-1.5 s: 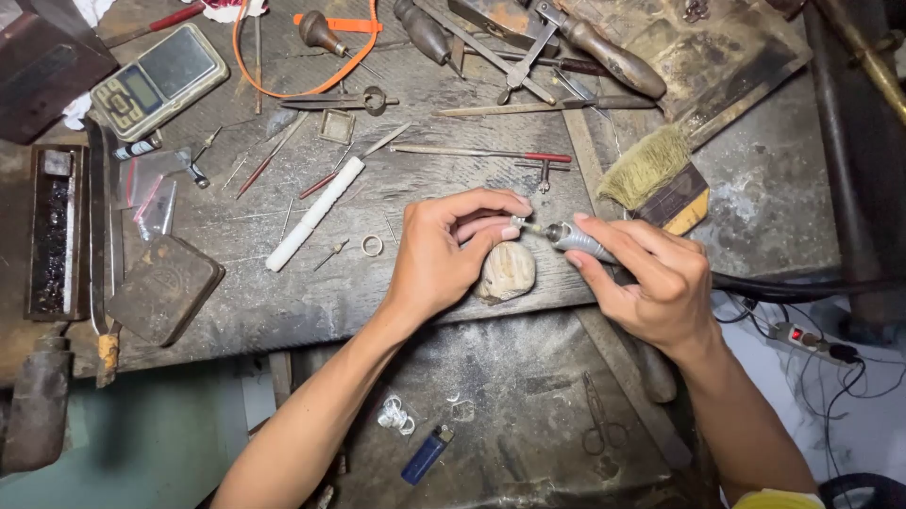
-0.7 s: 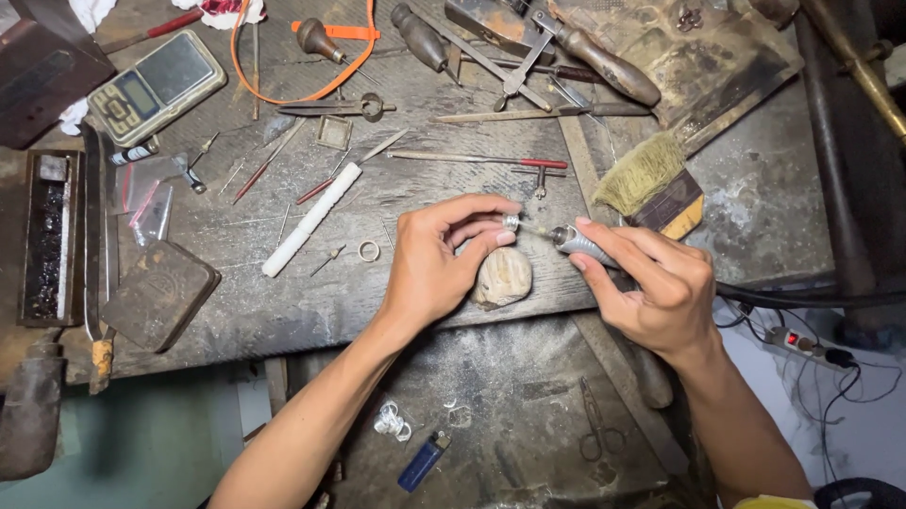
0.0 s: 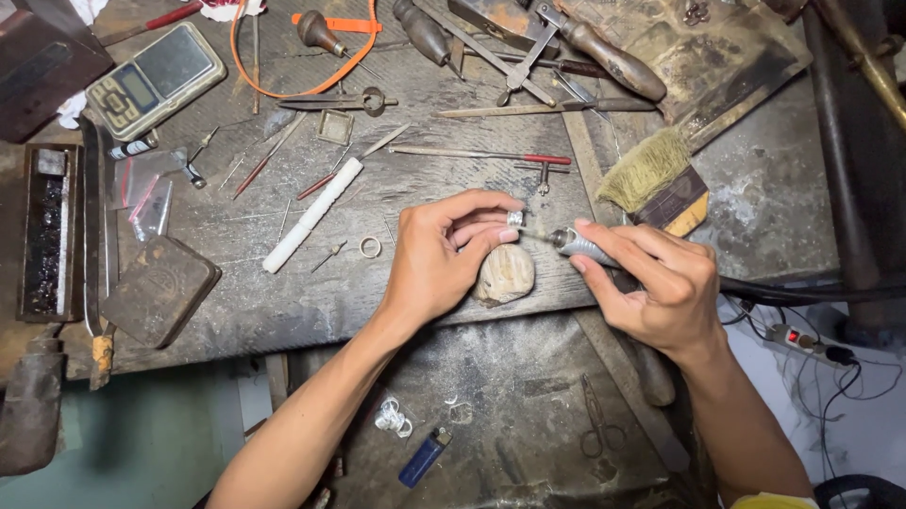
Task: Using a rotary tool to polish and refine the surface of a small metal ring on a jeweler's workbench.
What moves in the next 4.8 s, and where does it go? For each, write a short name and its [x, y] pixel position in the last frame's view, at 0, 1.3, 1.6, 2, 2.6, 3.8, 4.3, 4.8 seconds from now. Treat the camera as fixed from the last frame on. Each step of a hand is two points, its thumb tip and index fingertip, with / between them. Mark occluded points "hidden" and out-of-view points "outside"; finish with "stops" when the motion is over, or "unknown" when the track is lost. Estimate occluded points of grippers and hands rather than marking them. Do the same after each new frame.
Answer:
left hand: [512, 231]/[518, 204] [514, 233]/[516, 204] [514, 232]/[515, 204] [513, 231]/[515, 203] [515, 230]/[500, 219] [515, 232]/[520, 203] stops

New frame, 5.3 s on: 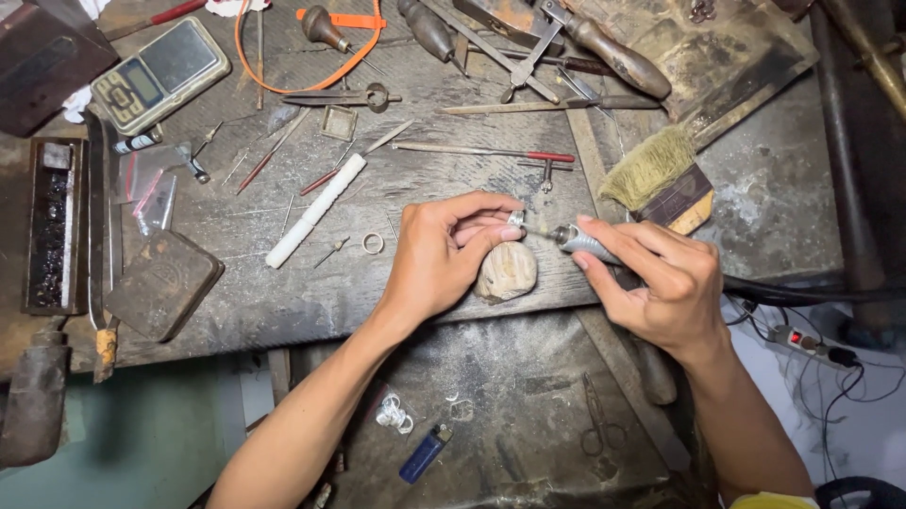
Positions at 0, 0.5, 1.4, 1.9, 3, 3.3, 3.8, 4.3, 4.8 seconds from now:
silver ring: [517, 219] [516, 219] [515, 216] [515, 217] [497, 220] [513, 217] stops
left hand: [516, 230]/[520, 205] [514, 229]/[518, 204] [516, 228]/[521, 199] [516, 229]/[521, 200] [513, 228]/[499, 214] [511, 228]/[509, 214] [516, 229]/[518, 200] stops

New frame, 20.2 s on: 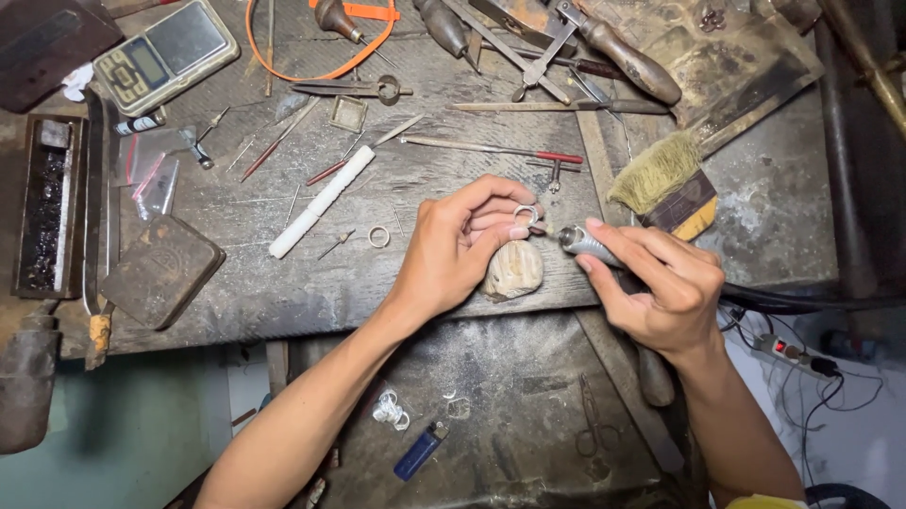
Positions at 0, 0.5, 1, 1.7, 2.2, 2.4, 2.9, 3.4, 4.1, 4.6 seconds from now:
left hand: [521, 226]/[531, 194] [522, 225]/[528, 197] [526, 229]/[540, 204] [522, 228]/[543, 208] [521, 227]/[545, 207] [522, 227]/[547, 209] [523, 226]/[545, 210] [522, 227]/[547, 212] [521, 226]/[546, 210] [519, 224]/[540, 200]

